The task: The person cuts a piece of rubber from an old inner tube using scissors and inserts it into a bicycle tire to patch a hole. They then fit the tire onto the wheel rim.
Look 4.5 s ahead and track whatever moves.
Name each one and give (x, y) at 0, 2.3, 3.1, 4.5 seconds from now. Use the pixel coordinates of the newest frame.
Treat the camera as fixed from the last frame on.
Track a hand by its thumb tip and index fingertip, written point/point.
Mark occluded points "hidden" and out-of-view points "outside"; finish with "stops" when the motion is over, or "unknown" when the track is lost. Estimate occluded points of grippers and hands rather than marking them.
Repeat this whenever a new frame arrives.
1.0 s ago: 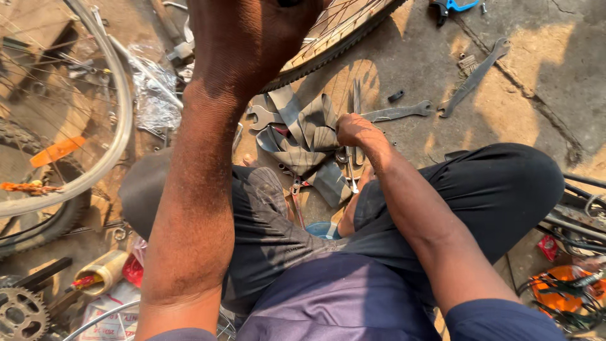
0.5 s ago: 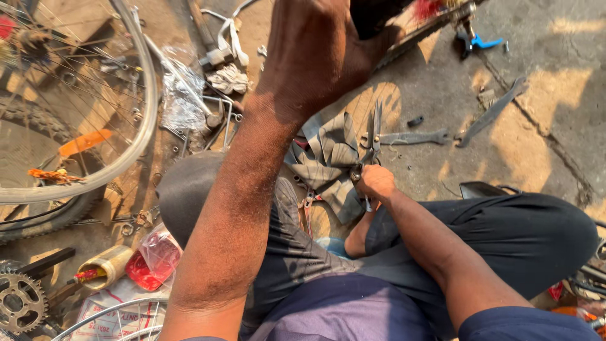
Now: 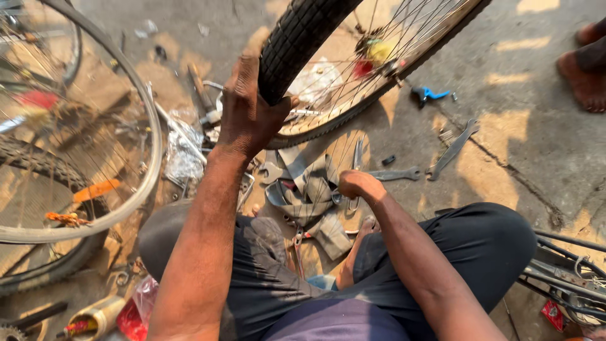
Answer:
bicycle wheel with knobby black tire: (365, 47) (401, 59) (395, 25) (431, 17)
metal tire lever with bent tip: (337, 192) (367, 72) (408, 42) (359, 40)
left hand: (292, 95)/(271, 47) (366, 44)/(346, 24) (316, 144)/(320, 125) (264, 101)/(272, 97)
right hand: (338, 184)/(337, 181) (363, 54)/(374, 32) (402, 23)/(400, 19) (354, 38)/(360, 23)

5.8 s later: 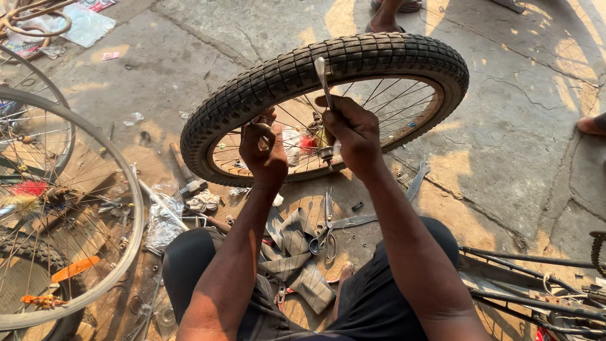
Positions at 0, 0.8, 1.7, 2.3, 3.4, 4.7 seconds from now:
bicycle wheel with knobby black tire: (324, 112) (322, 113) (306, 140) (298, 142) (296, 147) (289, 148)
metal tire lever with bent tip: (325, 87) (369, 93) (387, 96) (368, 109) (346, 143) (373, 109)
flat metal tire lever: (262, 133) (275, 124) (296, 138) (288, 148) hidden hidden
left hand: (278, 127)/(274, 134) (290, 127)/(267, 118) (315, 146)/(309, 126) (307, 151)/(299, 139) (276, 153)/(276, 151) (280, 179)/(276, 175)
right hand: (331, 112)/(321, 106) (376, 106)/(379, 98) (406, 85)/(407, 91) (379, 119)/(377, 113) (350, 150)/(348, 144) (384, 118)/(382, 113)

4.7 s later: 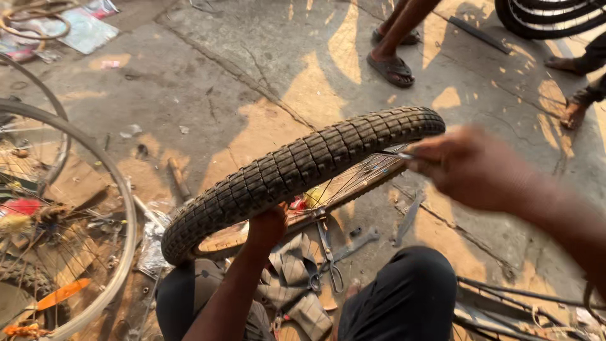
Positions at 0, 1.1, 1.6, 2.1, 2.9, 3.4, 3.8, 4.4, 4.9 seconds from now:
bicycle wheel with knobby black tire: (303, 180) (300, 186) (297, 193) (304, 192) (300, 197) (266, 194) (257, 185) (273, 189) (281, 187)
metal tire lever with bent tip: (398, 155) (322, 185) (392, 150) (401, 160) (314, 182) (366, 137) (346, 133) (360, 136) (336, 161)
left hand: (287, 205)/(282, 202) (324, 234)/(302, 162) (302, 188)/(271, 133) (344, 197)/(323, 166) (331, 182)/(311, 148) (298, 166)/(277, 132) (290, 143)/(274, 120) (311, 140)/(294, 116) (364, 141)/(338, 104)
right hand: (409, 166)/(405, 159) (326, 192)/(313, 201) (411, 177)/(409, 168) (406, 165)/(403, 169) (324, 196)/(320, 195) (392, 151)/(391, 151) (364, 137)/(360, 146) (378, 149)/(382, 149) (344, 175)/(337, 177)

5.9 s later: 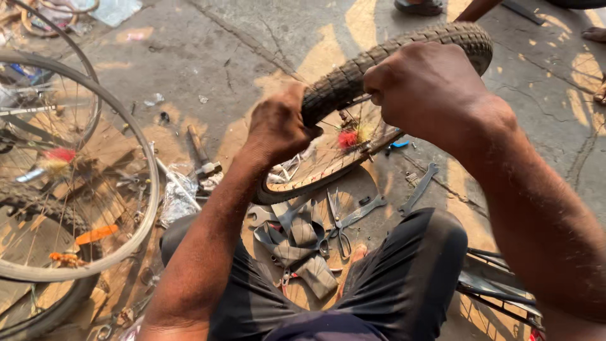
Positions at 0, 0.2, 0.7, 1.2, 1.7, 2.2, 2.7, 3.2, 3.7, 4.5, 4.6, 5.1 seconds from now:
bicycle wheel with knobby black tire: (365, 114) (384, 118) (392, 114) (382, 105) (378, 103) (379, 98) (368, 111) (350, 116) (356, 118) (352, 111) (349, 109) (392, 108)
metal tire lever with bent tip: (362, 98) hidden hidden hidden hidden (386, 164) stops
left hand: (316, 129)/(302, 102) (342, 136)/(332, 104) (357, 128)/(352, 96) (350, 111)/(338, 86) (370, 100)/(338, 74) (381, 71)/(354, 50) (305, 166)/(277, 142) (332, 112)/(310, 68) (381, 74)/(362, 52) (335, 105)/(321, 56) (333, 96)/(317, 52) (396, 95)/(370, 32)
right hand: (392, 88)/(385, 99) (392, 96)/(396, 105) (418, 90)/(414, 101) (384, 110)/(387, 115) (330, 121)/(332, 117) (273, 179)/(275, 175) (287, 199)/(288, 192) (258, 164)/(252, 159) (272, 196)/(267, 179) (283, 151)/(271, 133) (276, 159)/(269, 143) (305, 232)/(304, 230)

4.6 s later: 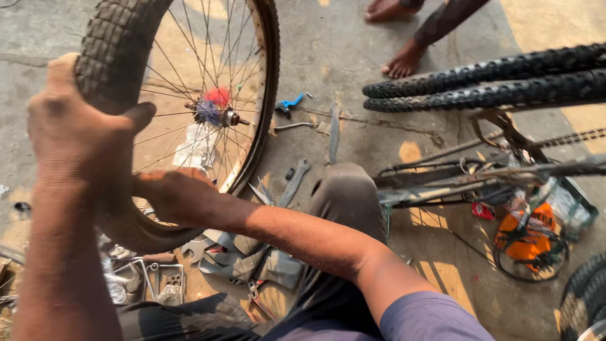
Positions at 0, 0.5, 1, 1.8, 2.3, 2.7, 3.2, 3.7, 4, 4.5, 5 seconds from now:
bicycle wheel with knobby black tire: (189, 109) (222, 91) (198, 99) (192, 129) (167, 117) (171, 133) (138, 139) (151, 146) (147, 156) (155, 147) (157, 151)
flat metal tire lever: hidden hidden hidden hidden (188, 107) (218, 111) (245, 115) (264, 118) (219, 66) (299, 37) (385, 4)
black rubber inner tube: hidden hidden hidden hidden hidden hidden (207, 139) (230, 135) (228, 128) (221, 191) (231, 115)
left hand: (149, 110)/(86, 68) (216, 75)/(129, 15) (161, 190)/(121, 176) (110, 126)/(163, 127) (81, 140)/(114, 154) (66, 166)/(98, 167) outside/(71, 159) (40, 161)/(101, 173) (89, 166)/(123, 171) (88, 145)/(84, 162) (76, 160)/(103, 160)
right hand: (147, 203)/(126, 191) (247, 236)/(246, 235) (194, 204)/(190, 201) (200, 99)/(195, 125) (185, 114)/(173, 132) (145, 161)/(155, 178) (218, 165)/(228, 176) (262, 103)/(262, 115) (196, 69)/(206, 81) (227, 240)/(242, 234) (360, 17)/(357, 12)

